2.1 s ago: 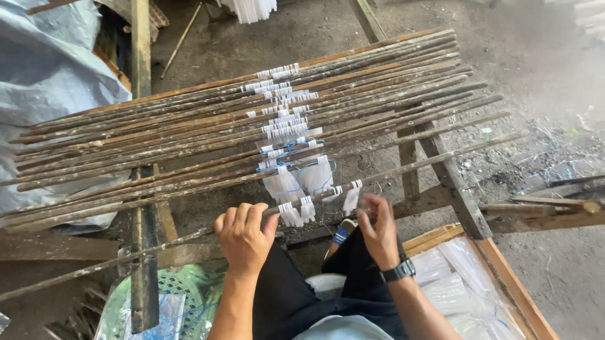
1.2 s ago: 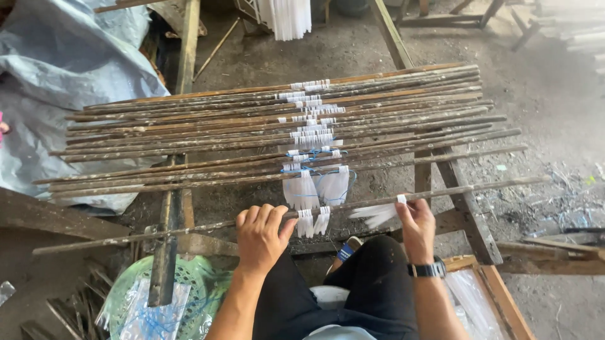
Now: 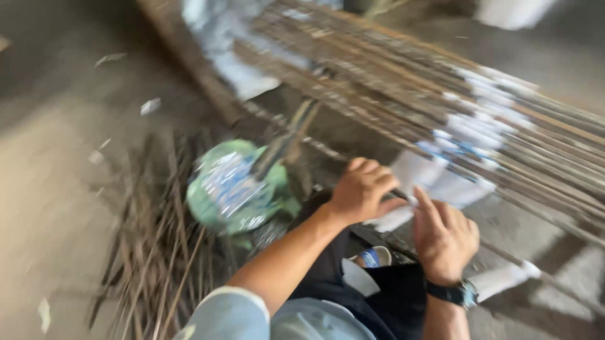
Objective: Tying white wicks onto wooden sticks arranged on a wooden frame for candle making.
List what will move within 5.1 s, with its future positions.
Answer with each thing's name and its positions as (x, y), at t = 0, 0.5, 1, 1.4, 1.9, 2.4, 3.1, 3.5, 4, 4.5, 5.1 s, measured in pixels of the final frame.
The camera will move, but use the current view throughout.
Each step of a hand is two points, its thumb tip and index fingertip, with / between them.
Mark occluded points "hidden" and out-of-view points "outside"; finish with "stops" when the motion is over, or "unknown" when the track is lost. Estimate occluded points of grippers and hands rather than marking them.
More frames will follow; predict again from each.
long wax-spotted wooden stick: (402, 195) (392, 188) (405, 195) (403, 195) (402, 196) (396, 197) (404, 198) stops
piece of blue string: hidden hidden hidden hidden (211, 164) (208, 174) (375, 229) (382, 248) (364, 229) (340, 235) (364, 252)
left hand: (409, 205)/(392, 188) (398, 198)/(386, 182) (278, 214)/(276, 215) (207, 170)/(210, 167) (205, 162)/(207, 163) (205, 171)/(204, 176) (390, 271)/(385, 265) (381, 256)/(383, 252) (364, 201)/(367, 196) (331, 188)/(336, 180) (386, 273)/(392, 252)
right hand: (418, 204)/(419, 188) (407, 204)/(403, 190) (422, 208)/(429, 197) unknown

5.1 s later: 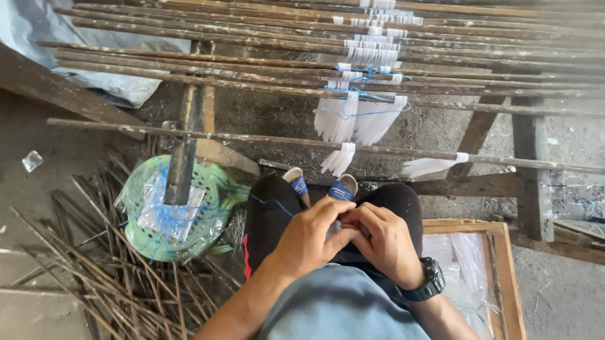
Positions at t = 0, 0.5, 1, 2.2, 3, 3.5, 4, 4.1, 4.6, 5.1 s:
long wax-spotted wooden stick: (340, 146) (340, 146) (340, 146) (340, 146) (330, 146) (328, 147) (322, 148) (322, 148) stops
piece of blue string: (326, 219) (344, 222) (352, 222) (332, 178) (325, 145) (321, 148) (297, 151) (298, 151) (313, 148) (348, 150)
left hand: (354, 230)/(351, 207) (350, 228)/(347, 218) (348, 222)/(343, 223) (329, 176)/(329, 180) (319, 144)/(316, 147) (316, 143)/(309, 148) (313, 146)/(306, 150) (315, 146)/(308, 149) (339, 151)/(336, 150) (347, 150)/(342, 149)
right hand: (347, 227)/(349, 226) (359, 223)/(361, 225) (367, 221)/(366, 227) (374, 171)/(370, 167) (337, 150)/(357, 147) (348, 141)/(360, 147) (351, 145)/(364, 147) (351, 146)/(365, 150) (359, 145)/(369, 148) (357, 144)/(366, 148)

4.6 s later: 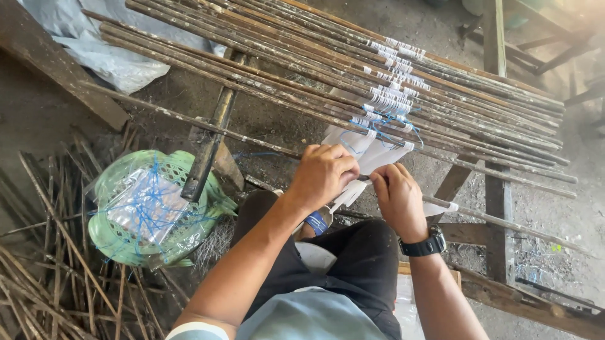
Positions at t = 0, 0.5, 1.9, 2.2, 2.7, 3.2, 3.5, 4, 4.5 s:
long wax-spotted wooden stick: (345, 172) (345, 171) (358, 178) (361, 177) (370, 179) (392, 185) stops
piece of blue string: (331, 170) (362, 178) (349, 180) (350, 176) (347, 181) (409, 192) (454, 210) (452, 206) (444, 224)
left hand: (356, 177)/(354, 176) (362, 177)/(358, 176) (334, 187)/(323, 192) (342, 189)/(327, 173) (326, 202)/(322, 203) (394, 200)/(389, 200) (447, 214)/(448, 213) (446, 213)/(441, 211) (444, 231)/(438, 226)
right hand: (372, 176)/(378, 180) (372, 174)/(377, 179) (390, 176)/(387, 179) (399, 174)/(390, 180) (406, 179)/(395, 185) (450, 201)/(438, 206) (478, 217)/(462, 220) (478, 215)/(454, 200) (451, 229)/(447, 231)

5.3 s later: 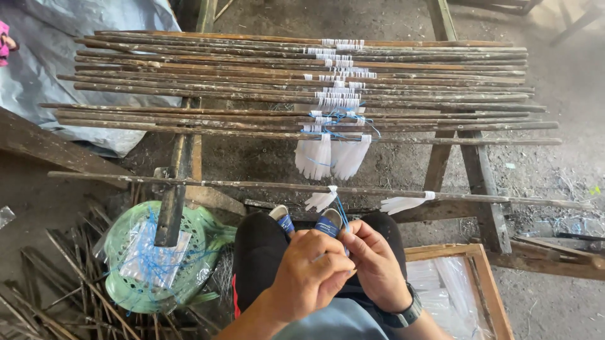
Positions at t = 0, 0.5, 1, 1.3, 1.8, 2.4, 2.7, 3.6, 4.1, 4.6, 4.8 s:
piece of blue string: (342, 215) (359, 222) (356, 220) (356, 213) (350, 212) (351, 211) (353, 211) (359, 207) (367, 223) (370, 230) (370, 232)
left hand: (349, 265)/(349, 266) (359, 213)/(356, 215) (359, 214)/(360, 216) (354, 207)/(350, 215) (349, 197)/(348, 210) (351, 198)/(349, 208) (352, 200)/(350, 209) (353, 207)/(356, 207) (359, 224)/(363, 217) (363, 227)/(361, 228) (362, 228)/(358, 228)
right hand: (348, 235)/(348, 241) (363, 228)/(361, 236) (365, 226)/(363, 233) (364, 212)/(364, 219) (358, 208)/(360, 208) (359, 208)/(359, 210) (359, 207)/(360, 209) (366, 208)/(364, 212) (381, 223)/(378, 226) (383, 229)/(382, 234) (388, 232)/(387, 238)

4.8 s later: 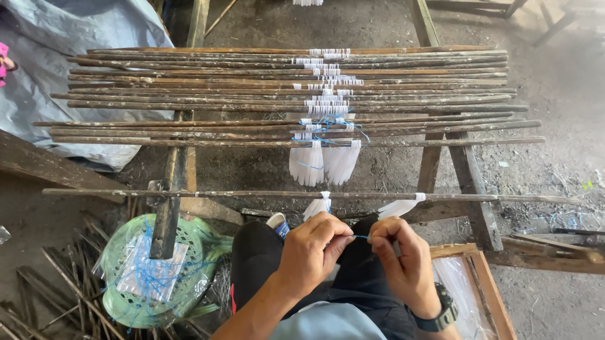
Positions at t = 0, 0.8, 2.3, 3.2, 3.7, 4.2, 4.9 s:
long wax-spotted wooden stick: (315, 195) (315, 195) (320, 189) (327, 186) (318, 186) (309, 185) (312, 188)
piece of blue string: (360, 237) (336, 235) (299, 204) (321, 194) stops
left hand: (351, 234)/(348, 234) (331, 218)/(333, 213) (274, 220)/(274, 225) (283, 228)/(281, 220) (164, 280)/(161, 281) (164, 251)/(171, 252) (126, 269)/(132, 268)
right hand: (377, 237)/(376, 243) (339, 227)/(337, 226) (360, 191)/(357, 179) (402, 185)/(403, 184) unknown

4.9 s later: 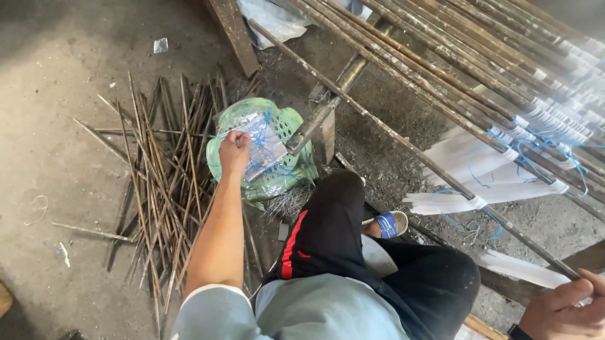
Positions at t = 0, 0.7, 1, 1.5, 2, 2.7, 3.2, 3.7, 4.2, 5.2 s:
bunch of white candles on wicks: (525, 270) (525, 270) (525, 270) (525, 270) (525, 270) (525, 270) (530, 265) (509, 267) (486, 284) (547, 258)
piece of blue string: (248, 137) (271, 145) (262, 127) (203, 77) (279, 92) (534, 233) (538, 172) (522, 168) (521, 183) (401, 219)
left hand: (244, 137)/(247, 139) (279, 154)/(279, 155) (265, 136)/(264, 137) (208, 88)/(207, 87) (277, 104)/(272, 107) (529, 238)/(525, 239) (545, 187)/(537, 189) (525, 178)/(519, 179) (531, 187)/(523, 188) (384, 218)/(377, 217)
right hand: (593, 281)/(579, 275) (598, 282)/(583, 275) (594, 282)/(581, 275) (592, 283)/(579, 274) (591, 283)/(575, 277) (598, 307)/(601, 305) (556, 278)/(571, 284) (534, 265)/(537, 266) (515, 301)/(500, 267) (504, 324)/(503, 312)

